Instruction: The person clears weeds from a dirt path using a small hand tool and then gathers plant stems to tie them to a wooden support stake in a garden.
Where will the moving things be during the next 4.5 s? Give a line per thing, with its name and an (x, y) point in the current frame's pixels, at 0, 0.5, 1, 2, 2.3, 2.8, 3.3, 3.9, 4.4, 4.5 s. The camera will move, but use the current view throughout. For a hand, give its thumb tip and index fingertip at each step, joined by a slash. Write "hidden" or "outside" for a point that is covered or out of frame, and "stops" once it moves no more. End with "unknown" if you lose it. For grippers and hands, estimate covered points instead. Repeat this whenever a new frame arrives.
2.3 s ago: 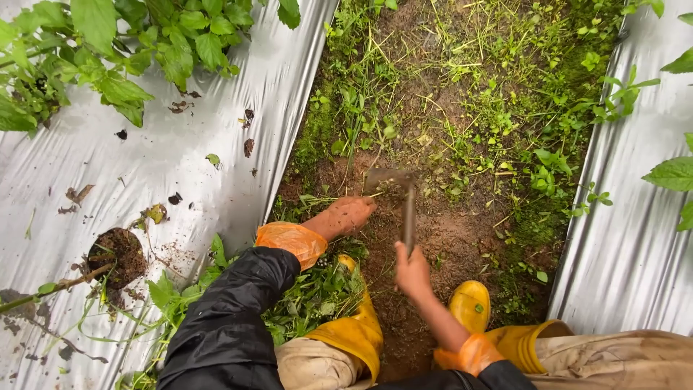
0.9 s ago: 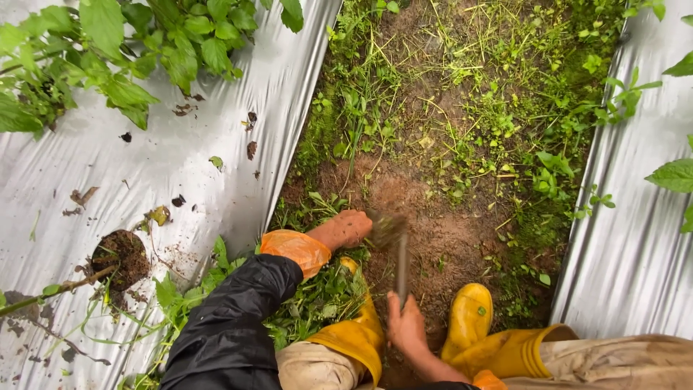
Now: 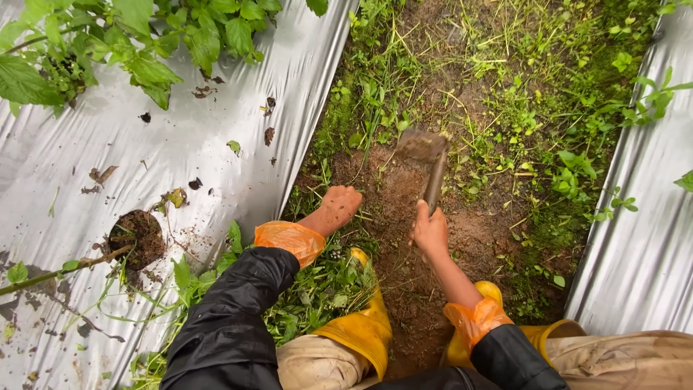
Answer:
small hand hoe with wooden handle: (435, 173) (405, 217) (413, 216) (503, 214) (531, 218) (496, 212) (510, 210) (477, 212) (473, 216) (501, 213)
left hand: (353, 198)/(348, 207) (358, 200)/(354, 213) (355, 206)/(356, 211) (426, 193)/(419, 196) (417, 202)/(414, 200) (412, 210)/(411, 207) stops
right hand: (420, 201)/(416, 215) (392, 261)/(397, 275) (405, 267)/(407, 272) (473, 242)/(463, 253) (492, 240)/(479, 248) (468, 237)/(457, 248) (478, 235)/(465, 245) (452, 242)/(444, 255) (451, 245)/(440, 260) (473, 240)/(459, 253)

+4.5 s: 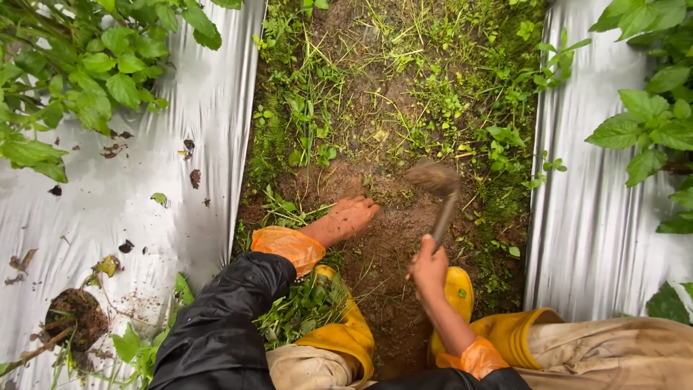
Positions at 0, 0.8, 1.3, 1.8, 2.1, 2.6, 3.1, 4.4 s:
small hand hoe with wooden handle: (447, 204) (439, 214) (420, 223) (429, 226) (385, 239) (377, 223) (385, 219) (387, 246)
left hand: (370, 216)/(372, 211) (365, 219)/(371, 210) (360, 218)/(362, 212) (356, 225)/(358, 217) (352, 221)/(353, 214) (344, 216)/(344, 213) (328, 211)/(326, 206) (318, 222)/(322, 225)
right hand: (427, 237)/(419, 252) (419, 245)/(414, 259) (401, 256)/(396, 271) (408, 256)/(399, 268) (373, 279)/(367, 288) (370, 261)/(369, 276) (373, 258)/(374, 272) (380, 288)/(381, 291)

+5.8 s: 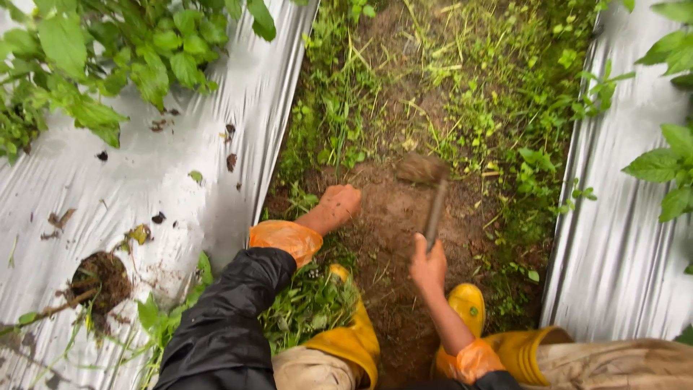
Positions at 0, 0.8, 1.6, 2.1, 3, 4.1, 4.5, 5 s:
small hand hoe with wooden handle: (437, 197) (533, 176) (466, 187) (460, 190) (460, 183) (495, 170) (443, 191) (418, 218)
left hand: (356, 203)/(350, 210) (388, 197)/(390, 191) (385, 194)/(385, 192) (388, 195)/(389, 192) (384, 204)/(387, 196) (380, 203)/(379, 196) (387, 201)/(386, 198) (381, 207)/(399, 199)
right hand: (420, 234)/(419, 247) (486, 205)/(473, 213) (452, 217)/(440, 231) (443, 220)/(433, 235) (446, 213)/(437, 228) (462, 199)/(450, 211) (429, 222)/(423, 240) (403, 254)/(399, 263)

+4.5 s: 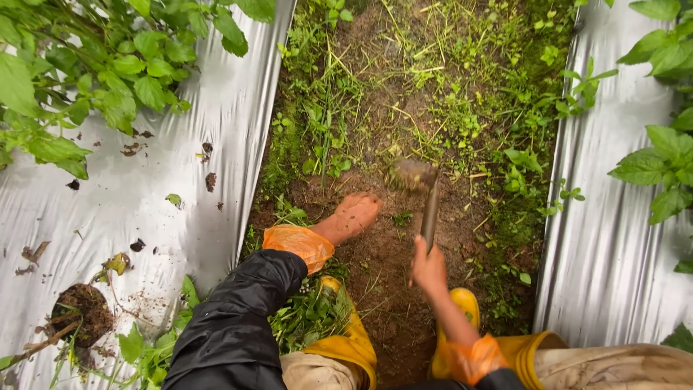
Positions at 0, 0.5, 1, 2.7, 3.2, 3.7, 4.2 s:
small hand hoe with wooden handle: (431, 203) (407, 231) (424, 212) (432, 230) (415, 228) (399, 236) (394, 262)
left hand: (376, 213)/(375, 210) (369, 220)/(388, 209) (367, 232)/(376, 216) (367, 214)/(355, 230) (355, 199)/(345, 214) (353, 219)/(357, 226) (341, 219)/(351, 225)
right hand: (419, 236)/(414, 253) (394, 270)/(390, 279) (412, 248)/(408, 263) (415, 262)/(409, 275) (403, 266)/(396, 279) (389, 274)/(390, 278) (376, 297)/(377, 301)

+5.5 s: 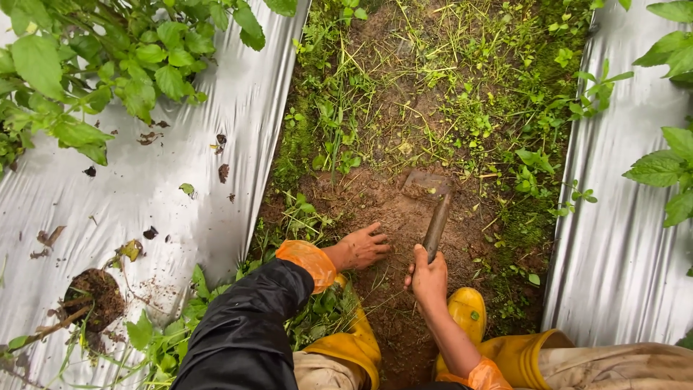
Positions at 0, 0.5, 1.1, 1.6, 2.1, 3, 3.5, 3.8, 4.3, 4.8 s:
small hand hoe with wooden handle: (440, 212) (364, 234) (438, 174) (441, 165) (415, 174) (407, 193) (368, 214) (400, 181) (416, 146) (388, 160)
left hand: (372, 259)/(383, 256) (338, 204)/(319, 212) (343, 189)/(340, 181) (348, 182)/(345, 180) (331, 164)/(330, 175) (341, 179)/(338, 188) (344, 179)/(346, 172) (339, 164)/(329, 164) (341, 172)/(332, 174) (341, 173)/(334, 173)
right hand: (419, 246)/(417, 257) (365, 274)/(364, 278) (422, 213)/(418, 226) (418, 202)/(415, 218) (406, 208)/(406, 223) (396, 222)/(399, 236) (368, 263)/(374, 263) (388, 219)/(393, 229) (401, 185)/(401, 196) (383, 194)/(389, 205)

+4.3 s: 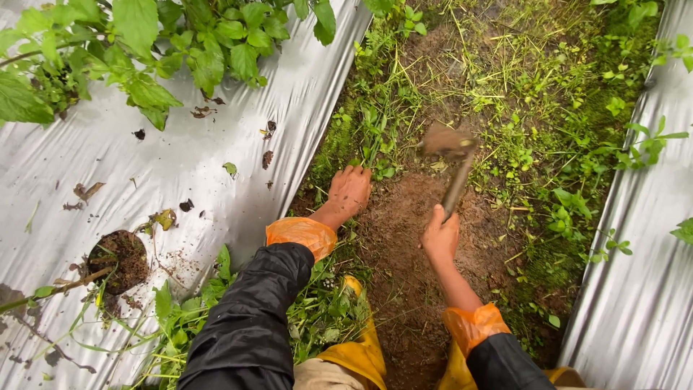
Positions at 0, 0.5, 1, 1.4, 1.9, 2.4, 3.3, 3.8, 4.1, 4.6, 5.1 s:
small hand hoe with wooden handle: (459, 173) (428, 182) (430, 189) (434, 194) (419, 210) (413, 221) (433, 192) (416, 197) (436, 153) (401, 165) (399, 169)
left hand: (375, 184)/(366, 184) (374, 185)/(367, 183) (375, 188)/(365, 188) (371, 194)/(365, 188) (378, 195)/(375, 188) (368, 221)/(379, 212) (366, 188)/(360, 183) (348, 180)/(344, 190) (345, 172)/(340, 185) (361, 190)/(347, 196) (365, 195)/(353, 201)
right hand: (437, 209)/(434, 220) (418, 214)/(420, 226) (418, 221)/(417, 233) (420, 227)/(423, 238) (401, 248)/(402, 258) (402, 259)/(398, 265) (414, 222)/(409, 235) (405, 235)/(406, 247) (412, 192)/(410, 204) (398, 200)/(405, 212) (392, 202)/(403, 208)

